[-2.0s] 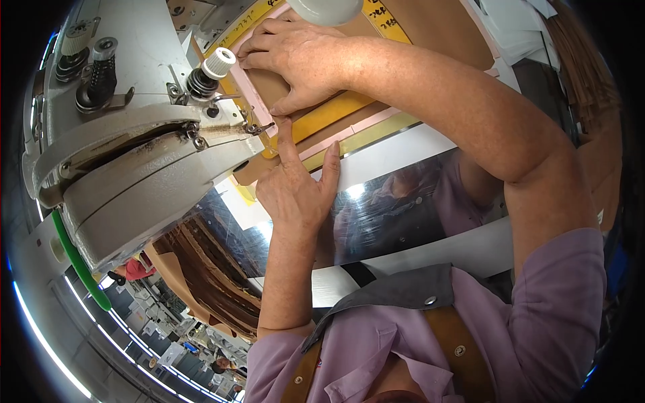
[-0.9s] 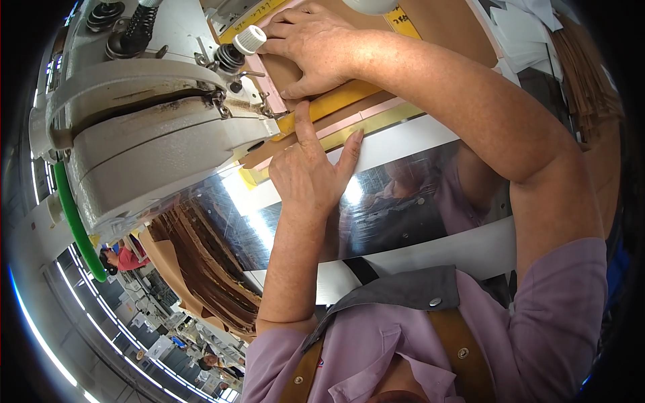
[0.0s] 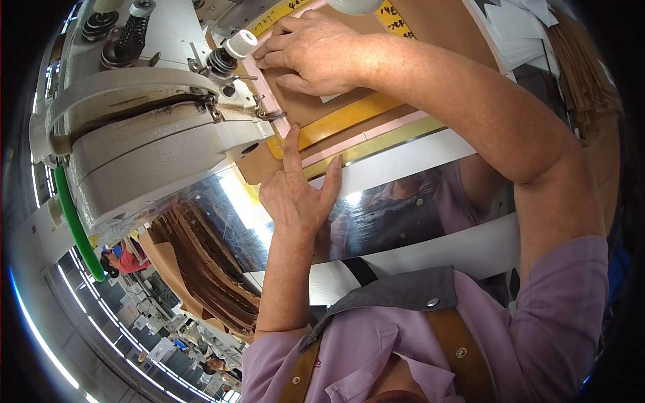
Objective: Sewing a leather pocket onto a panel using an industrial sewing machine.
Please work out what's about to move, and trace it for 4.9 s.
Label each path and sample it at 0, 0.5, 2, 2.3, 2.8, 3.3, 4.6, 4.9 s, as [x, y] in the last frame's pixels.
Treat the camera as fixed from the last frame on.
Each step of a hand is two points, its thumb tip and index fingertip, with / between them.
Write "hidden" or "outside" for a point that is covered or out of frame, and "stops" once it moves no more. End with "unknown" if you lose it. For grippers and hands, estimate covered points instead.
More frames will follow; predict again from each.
brown panel with sewn labelled pocket: [333, 73] [347, 103] [359, 134] [360, 133] [352, 136] [334, 142] [287, 164] [287, 163]
left hand: [339, 158]/[290, 126] [347, 186]/[305, 150] [342, 160]/[314, 122] [344, 161]/[325, 115] [338, 164]/[314, 121] [317, 171]/[288, 134] [266, 185]/[239, 158] [272, 169]/[258, 143]
right hand: [284, 79]/[265, 59] [299, 97]/[283, 80] [385, 138]/[376, 90] [380, 139]/[374, 86] [374, 143]/[365, 87] [358, 154]/[347, 97] [320, 173]/[309, 134] [319, 173]/[307, 137]

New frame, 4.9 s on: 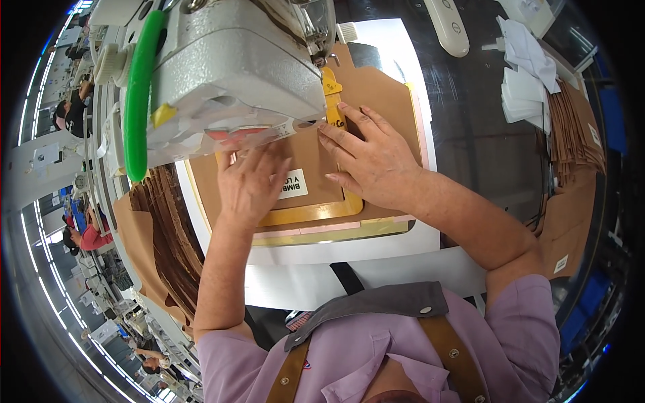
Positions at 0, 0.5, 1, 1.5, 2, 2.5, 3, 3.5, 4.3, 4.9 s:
brown panel with sewn labelled pocket: [300, 159] [296, 167] [296, 168] [295, 168] [295, 169] [295, 172] [295, 170] [293, 164] [293, 141] [294, 129]
left hand: [283, 162]/[278, 133] [320, 155]/[324, 123] [331, 164]/[326, 124] [333, 165]/[328, 125] [334, 163]/[325, 128] [333, 161]/[325, 128] [329, 167]/[329, 138] [329, 166]/[327, 130] [319, 160]/[323, 127] [314, 153]/[318, 125]
right hand: [330, 175]/[328, 139] [343, 161]/[338, 135] [386, 93]/[407, 81] [395, 86]/[409, 92] [396, 87]/[410, 87] [353, 217]/[350, 202] [350, 214]/[349, 198] [348, 206]/[349, 196] [342, 176]/[336, 161] [351, 142]/[336, 121]

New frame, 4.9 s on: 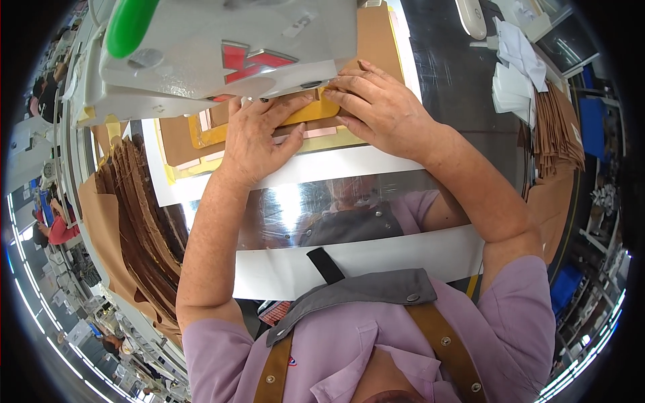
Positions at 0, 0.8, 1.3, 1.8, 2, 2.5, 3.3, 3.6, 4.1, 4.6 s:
brown panel with sewn labelled pocket: [282, 101] [277, 97] [266, 84] [266, 84] [352, 46] [372, 59] [533, 219] [540, 226] stops
left hand: [301, 128]/[308, 99] [251, 169]/[233, 139] [217, 219]/[202, 203] [227, 144]/[198, 131] [248, 116]/[216, 105] [248, 114]/[240, 114] [449, 275]/[454, 271] [376, 233]/[376, 228] [314, 240]/[307, 238] [350, 201]/[343, 193]
right hand: [342, 118]/[328, 95] [343, 106]/[331, 77] [385, 94]/[398, 58] [432, 77]/[445, 55] [440, 79]/[442, 64] [460, 89]/[455, 85] [573, 248]/[573, 241] [560, 208]/[563, 204] [487, 69]/[489, 69] [486, 101]/[484, 97]

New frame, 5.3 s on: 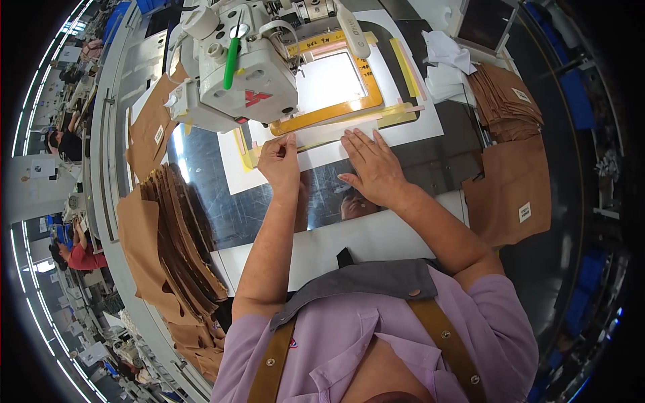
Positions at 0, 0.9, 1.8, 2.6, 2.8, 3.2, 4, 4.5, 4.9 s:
large brown panel: [144, 247] [144, 247] [144, 247] [150, 260] [148, 265] [246, 219] [340, 198] [355, 204] [342, 183]
left hand: [293, 137]/[290, 138] [342, 155]/[308, 120] [340, 150]/[307, 123] [173, 222]/[151, 217] [150, 229]/[151, 229] [326, 254]/[317, 227] [293, 174]/[282, 165] [299, 180]/[293, 172] [272, 145]/[269, 147]
right hand: [342, 175]/[344, 140] [339, 154]/[349, 115] [345, 144]/[358, 111] [373, 106]/[397, 84] [382, 110]/[397, 89] [365, 158]/[340, 169] [371, 124]/[387, 102] [380, 142]/[384, 137] [393, 109]/[400, 113]

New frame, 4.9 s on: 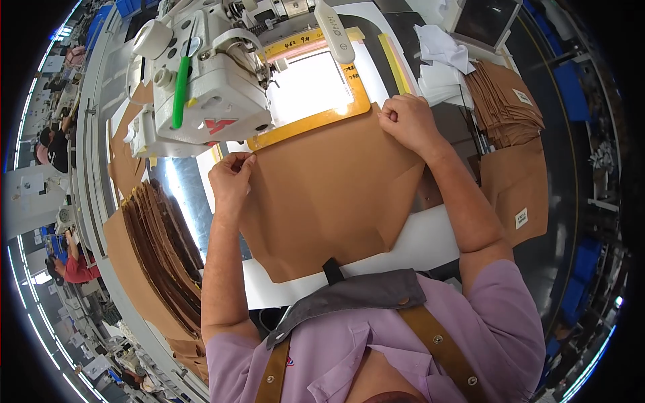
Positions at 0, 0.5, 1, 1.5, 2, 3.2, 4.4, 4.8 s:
large brown panel: [328, 196] [303, 117] [302, 97] [315, 94] [312, 95] stops
left hand: [252, 158]/[249, 159] [212, 127]/[213, 122] [226, 149]/[227, 142] [236, 150]/[236, 143] [234, 149]/[232, 143] [257, 184]/[236, 164] [261, 179]/[236, 157] [250, 181]/[229, 161]
right hand: [382, 113]/[389, 117] [345, 40]/[356, 42] [361, 67]/[358, 61] [426, 83]/[420, 86] [365, 66]/[365, 42] [397, 133]/[393, 97] [404, 132]/[403, 101] [397, 128]/[401, 100]

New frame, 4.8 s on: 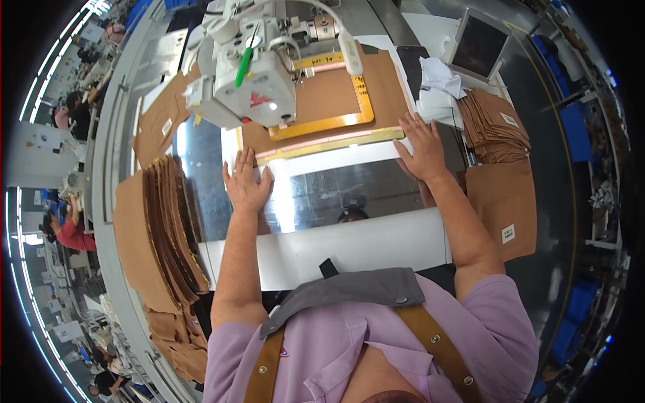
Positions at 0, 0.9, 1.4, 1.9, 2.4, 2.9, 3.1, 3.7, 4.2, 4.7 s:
small brown pocket with white label: [501, 116] [501, 116] [503, 121] [489, 106] [353, 172] [351, 136] [338, 117] [323, 113] [323, 107] [323, 104]
left hand: [265, 171]/[251, 151] [251, 171]/[241, 153] [252, 173]/[242, 157] [247, 173]/[232, 157] [330, 155]/[320, 140] [261, 144]/[259, 141] [253, 118]/[246, 117] [272, 99]/[268, 98] [278, 91]/[272, 90] [289, 87]/[281, 86]
right hand: [397, 143]/[403, 120] [449, 117]/[453, 111] [485, 112]/[491, 113] [484, 107]/[486, 111] [344, 143]/[348, 133] [346, 116]/[349, 114] [328, 93]/[333, 93] [348, 78]/[353, 78] [353, 75]/[359, 76] [354, 73]/[358, 72]

